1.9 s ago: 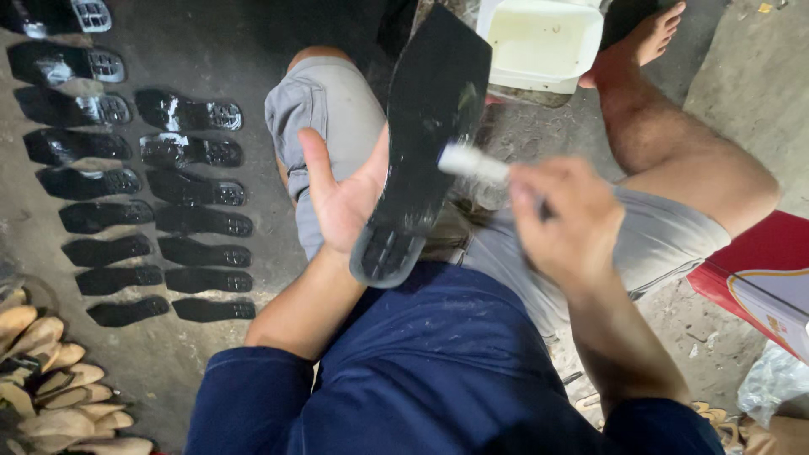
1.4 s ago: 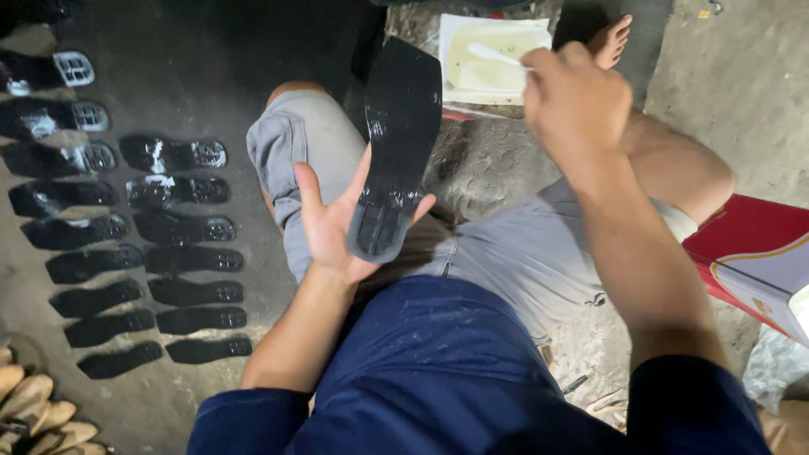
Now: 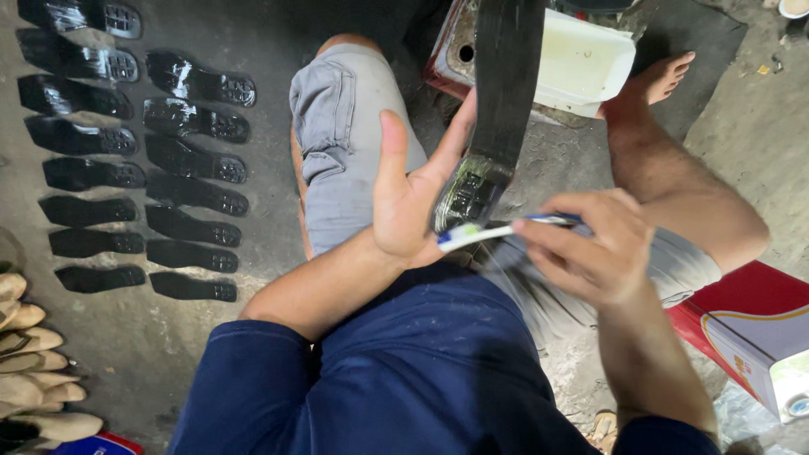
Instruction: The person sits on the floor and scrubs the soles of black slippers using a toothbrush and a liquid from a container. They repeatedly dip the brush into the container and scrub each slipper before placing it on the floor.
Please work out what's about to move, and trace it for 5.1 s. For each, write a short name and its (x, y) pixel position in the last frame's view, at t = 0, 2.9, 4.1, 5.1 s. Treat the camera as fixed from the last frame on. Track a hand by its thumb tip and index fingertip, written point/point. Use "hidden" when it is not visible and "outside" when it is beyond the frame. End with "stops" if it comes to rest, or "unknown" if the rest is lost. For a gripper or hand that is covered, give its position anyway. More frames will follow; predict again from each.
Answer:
white and blue toothbrush: (508, 229) hidden (739, 249) (787, 291)
black slipper sole: (496, 107) (177, 39) hidden hidden
black slipper sole: hidden (578, 10) outside outside
left hand: (379, 116)/(494, 93) (198, 41)/(201, 57) outside outside

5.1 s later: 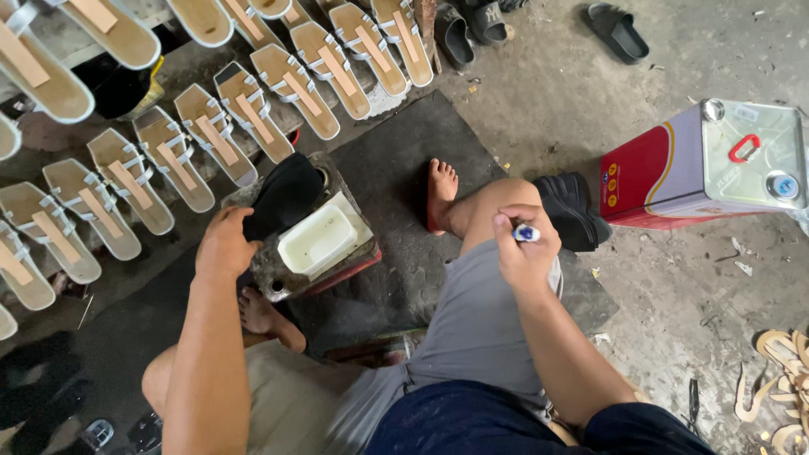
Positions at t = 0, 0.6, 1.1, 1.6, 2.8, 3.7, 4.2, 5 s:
white and blue toothbrush: (526, 233) (441, 303) (373, 288) (376, 293) (350, 354) (342, 421) (349, 381) (354, 383)
black slipper sole: (283, 198) (228, 235) outside (319, 453) (341, 411) (349, 418) (332, 429) (321, 423)
left hand: (258, 246)/(249, 210) (235, 317)/(205, 271) outside/(232, 440) (262, 440)/(302, 383) (229, 449)/(303, 364) outside/(322, 391) outside/(295, 409) (219, 454)/(280, 393)
right hand: (501, 216)/(507, 213) (423, 306)/(426, 294) (390, 303)/(383, 285) (391, 303)/(384, 288) (362, 349)/(351, 338) (361, 399)/(346, 400) (365, 373)/(352, 366) (369, 371)/(358, 370)

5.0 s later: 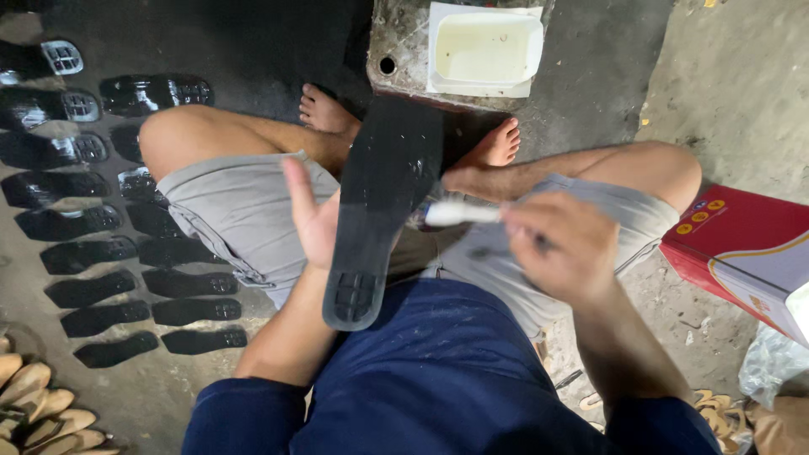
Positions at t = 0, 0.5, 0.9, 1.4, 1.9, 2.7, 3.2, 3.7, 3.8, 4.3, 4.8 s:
white and blue toothbrush: (487, 214) (504, 62) (462, 190) (462, 168) (432, 249) (471, 196) (548, 126) (520, 49) (548, 88) (438, 197) (434, 206)
black slipper sole: (379, 212) (392, 212) (411, 184) (418, 198) (402, 181) (404, 184) (381, 171) (376, 167) (365, 161) (402, 130) (419, 140)
left hand: (284, 166)/(397, 160) (304, 185)/(397, 168) (298, 164)/(412, 138) (307, 175)/(428, 135) (288, 174)/(404, 116) (276, 168)/(406, 146) (280, 162)/(380, 136) (276, 168)/(375, 141) (264, 169)/(363, 132) (276, 187)/(383, 114) (295, 167)/(408, 121)
right hand: (511, 215)/(506, 205) (537, 85)/(533, 76) (483, 197)/(479, 181) (487, 190)/(482, 177) (455, 247)/(449, 240) (497, 207)/(494, 199) (558, 135)/(563, 126) (538, 64)/(540, 57) (555, 93)/(556, 86) (450, 207)/(447, 196) (450, 208)/(450, 198)

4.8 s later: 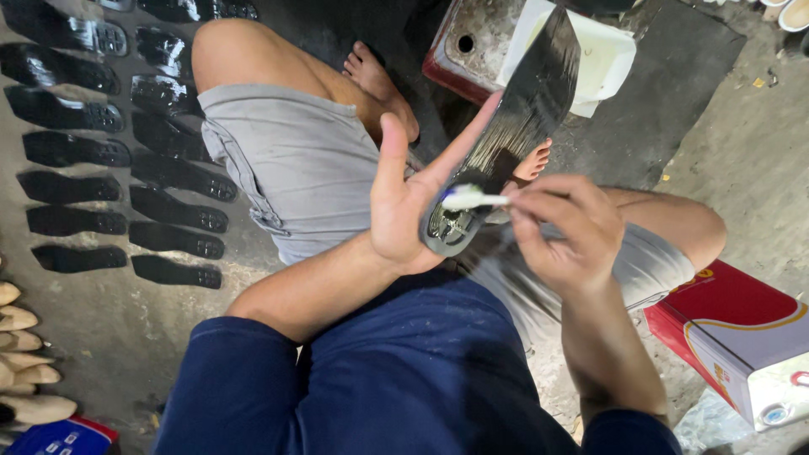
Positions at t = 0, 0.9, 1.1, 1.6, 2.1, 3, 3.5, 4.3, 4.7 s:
white and blue toothbrush: (499, 200) (499, 269) (532, 219) (539, 259) (601, 223) (634, 103) (633, 107) (724, 201) (698, 189)
black slipper sole: (512, 129) (483, 107) (489, 110) (466, 99) (499, 101) (358, 32) (330, 18) (120, 68) (186, 24)
left hand: (378, 119)/(502, 108) (339, 105)/(478, 85) (345, 102)/(482, 80) (354, 133)/(447, 72) (365, 91)/(485, 72) (236, 89)/(359, 39) (203, 70)/(325, 19) (36, 88)/(74, 83) outside/(148, 19)
right hand: (514, 206)/(520, 196) (517, 261)/(520, 253) (541, 238)/(549, 224) (460, 243)/(515, 177) (516, 211)/(548, 179) (616, 84)/(609, 97) (625, 88)/(609, 97) (700, 166)/(713, 173) (553, 112)/(568, 123)

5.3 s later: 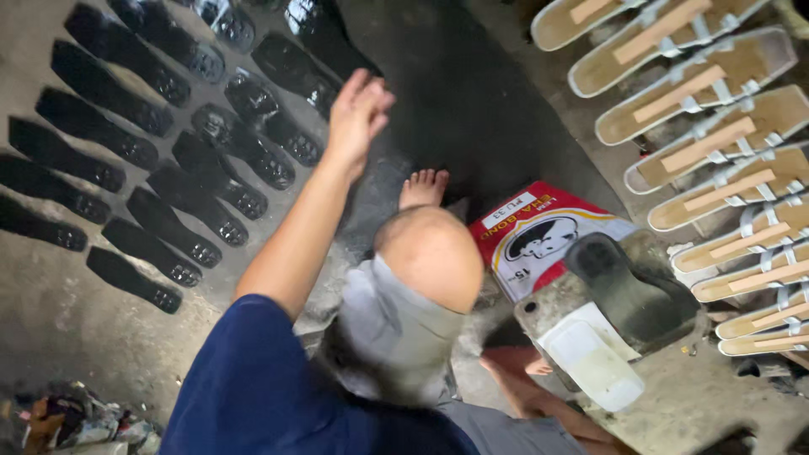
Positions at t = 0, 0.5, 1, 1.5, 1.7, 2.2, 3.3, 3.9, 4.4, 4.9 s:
white and blue toothbrush: outside (695, 441) outside outside outside (784, 448) outside (666, 443) outside outside
black slipper sole: (628, 286) (628, 286) (664, 292) (697, 352) (671, 344) (644, 366) (471, 415) (467, 392) (501, 454) (498, 451)
left hand: (379, 84)/(369, 67) (608, 319)/(644, 304) (660, 336)/(688, 340) (711, 417)/(768, 425) (714, 392)/(781, 378) (697, 390)/(736, 390) outside (507, 418)/(559, 442) outside outside
right hand: (676, 349)/(676, 359) (654, 411)/(659, 423) outside (798, 448)/outside (789, 437)/(808, 449) (754, 444)/(766, 449) outside outside outside outside

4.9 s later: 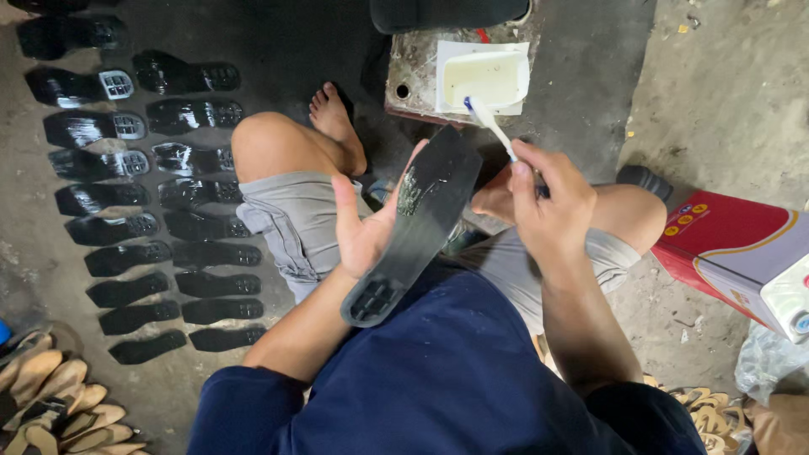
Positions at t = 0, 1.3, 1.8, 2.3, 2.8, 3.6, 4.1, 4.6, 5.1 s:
white and blue toothbrush: (502, 139) (487, 177) (504, 94) (519, 157) (443, 236) (428, 256) (457, 240) (495, 85) (455, 213)
black slipper sole: (415, 225) (394, 217) (401, 207) (397, 172) (416, 174) (402, 161) (393, 153) (391, 161) (399, 119)
left hand: (327, 175)/(430, 149) (292, 175)/(413, 163) (335, 174)/(407, 160) (301, 163)/(400, 135) (300, 168)/(417, 143) (284, 190)/(396, 130) (294, 151)/(393, 111) (300, 169)/(392, 141) (300, 160)/(395, 112)
right hand: (513, 163)/(513, 149) (513, 190)/(510, 180) (523, 109)/(520, 103) (535, 169)/(531, 157) (469, 235)/(467, 223) (452, 253)/(447, 245) (484, 247)/(481, 238) (516, 90)/(514, 80) (468, 225)/(465, 209)

